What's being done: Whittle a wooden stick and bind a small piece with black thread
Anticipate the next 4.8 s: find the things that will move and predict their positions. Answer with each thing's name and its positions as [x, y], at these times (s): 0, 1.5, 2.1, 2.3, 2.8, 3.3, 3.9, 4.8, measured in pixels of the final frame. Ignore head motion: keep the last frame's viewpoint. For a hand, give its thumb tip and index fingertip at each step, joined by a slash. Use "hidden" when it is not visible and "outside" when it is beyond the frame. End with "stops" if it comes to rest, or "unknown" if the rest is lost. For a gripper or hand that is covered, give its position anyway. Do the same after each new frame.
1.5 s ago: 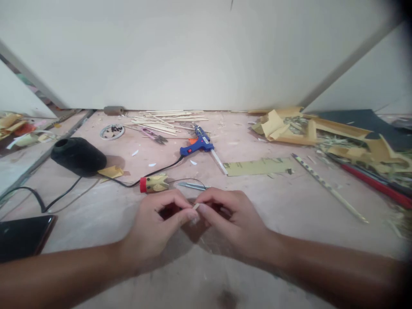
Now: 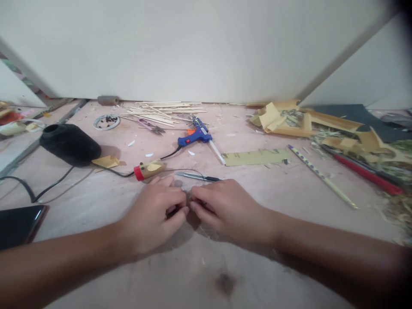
length of black thread: [188, 170] [181, 171] [183, 172] [182, 172] [182, 172] stops
right hand: [194, 204]/[203, 210] [198, 204]/[202, 207] [204, 208]/[198, 204] [201, 205]/[197, 206] [201, 199]/[196, 202] [205, 204]/[198, 210] [199, 209]/[191, 209] [204, 207]/[194, 205]

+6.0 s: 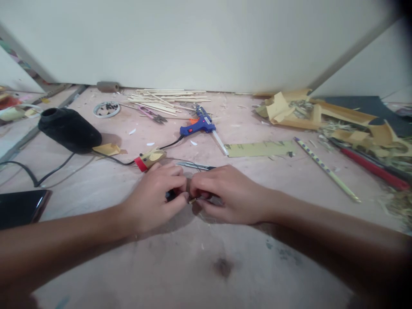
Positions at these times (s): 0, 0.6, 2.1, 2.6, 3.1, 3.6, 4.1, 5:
left hand: [186, 191]/[180, 201] [185, 191]/[180, 201] [186, 189]/[181, 199] [186, 189]/[181, 199] [187, 190]/[180, 199] [188, 192]/[183, 203] [189, 191]/[187, 202] [186, 192]/[187, 191]
right hand: [204, 203]/[201, 202] [203, 198]/[194, 201] [202, 198]/[197, 199] [203, 198]/[194, 199] [211, 198]/[211, 207] [204, 194]/[208, 198] [205, 190]/[203, 197] [196, 189]/[197, 191]

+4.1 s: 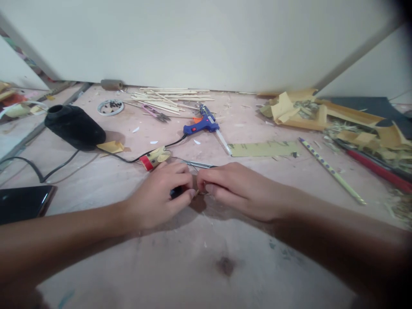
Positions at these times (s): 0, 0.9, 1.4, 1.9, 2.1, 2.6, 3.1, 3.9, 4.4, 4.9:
length of black thread: [189, 164] [187, 162] [189, 165] [189, 166] [190, 166] [192, 167] [192, 168] [194, 170] [196, 173] [197, 174]
left hand: [193, 190]/[190, 200] [190, 191]/[190, 190] [194, 187]/[198, 193] [195, 186]/[196, 196] [196, 186]/[198, 197] [194, 187]/[197, 194] [192, 185]/[193, 191] [191, 188]/[193, 194] [198, 189]/[200, 197] [198, 191]/[197, 196]
right hand: [209, 189]/[206, 196] [200, 188]/[201, 190] [200, 188]/[201, 189] [198, 188]/[199, 190] [199, 187]/[199, 187] [215, 193]/[209, 193] [211, 191]/[208, 193] [219, 192]/[211, 194] [216, 190]/[214, 197] [210, 193]/[207, 196]

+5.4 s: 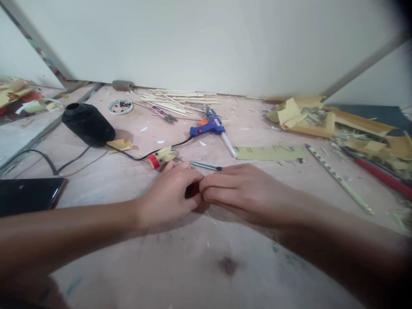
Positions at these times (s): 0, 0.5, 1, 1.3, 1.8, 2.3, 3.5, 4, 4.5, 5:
length of black thread: [200, 173] [197, 171] [204, 176] [206, 179] [204, 177] [205, 177] [200, 172] [201, 172] [200, 172] [203, 179]
left hand: [203, 194]/[197, 199] [203, 191]/[199, 197] [204, 190]/[204, 197] [205, 191]/[204, 200] [207, 185]/[202, 194] [212, 187]/[206, 193] [208, 181]/[201, 185] [207, 182]/[200, 187] [206, 181]/[198, 187] [210, 188]/[204, 189]
right hand: [211, 195]/[208, 201] [206, 188]/[205, 191] [213, 182]/[211, 178] [222, 193]/[219, 198] [217, 182]/[205, 180] [220, 178]/[212, 183] [207, 189]/[208, 193] [209, 189]/[209, 189] [209, 188]/[210, 192] [210, 193]/[215, 197]

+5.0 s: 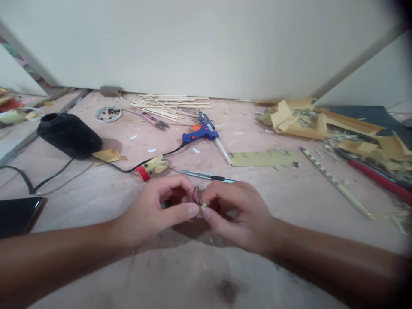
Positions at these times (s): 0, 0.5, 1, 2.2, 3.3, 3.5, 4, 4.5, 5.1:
small wooden piece: [203, 206] [205, 202] [206, 200] [200, 200] hidden hidden [199, 198] [193, 194] [192, 200]
length of black thread: [196, 193] [198, 192] [199, 195] [197, 182] [199, 187] [193, 196] [195, 188] [189, 182] [190, 191]
left hand: [203, 205]/[197, 205] [204, 205]/[194, 206] [201, 205]/[192, 205] [185, 188]/[199, 176] [192, 210]/[190, 222] [204, 208]/[199, 245] [198, 186]/[197, 199] [193, 183]/[196, 190] [192, 198]/[187, 206]
right hand: [204, 209]/[209, 215] [205, 203]/[211, 213] [206, 200]/[212, 210] [206, 201]/[210, 206] [215, 212]/[219, 214] [212, 215]/[221, 219] [217, 217]/[218, 223] [200, 203]/[203, 219] [205, 200]/[205, 208]

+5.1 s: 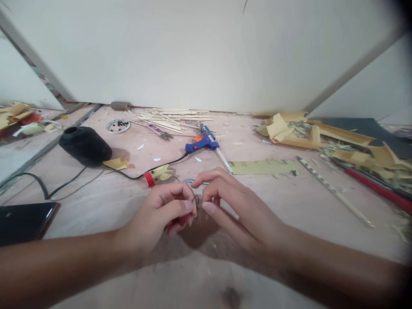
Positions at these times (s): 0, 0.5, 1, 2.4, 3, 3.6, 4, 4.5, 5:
length of black thread: [194, 197] [197, 202] [199, 203] [200, 198] [183, 181] [201, 200] [201, 202] [197, 194] [196, 195]
left hand: [196, 203]/[191, 210] [200, 202]/[194, 216] [200, 200]/[193, 218] [205, 198]/[195, 209] [207, 206]/[199, 214] [203, 198]/[195, 219] [201, 195]/[193, 217] [201, 196]/[195, 217] [201, 203]/[197, 212]
right hand: [208, 204]/[208, 212] [201, 203]/[204, 211] [199, 213]/[211, 217] [205, 201]/[211, 210] [204, 201]/[207, 212] [196, 206]/[210, 207] [208, 200]/[206, 204] [202, 203]/[200, 202] [201, 199]/[203, 207]

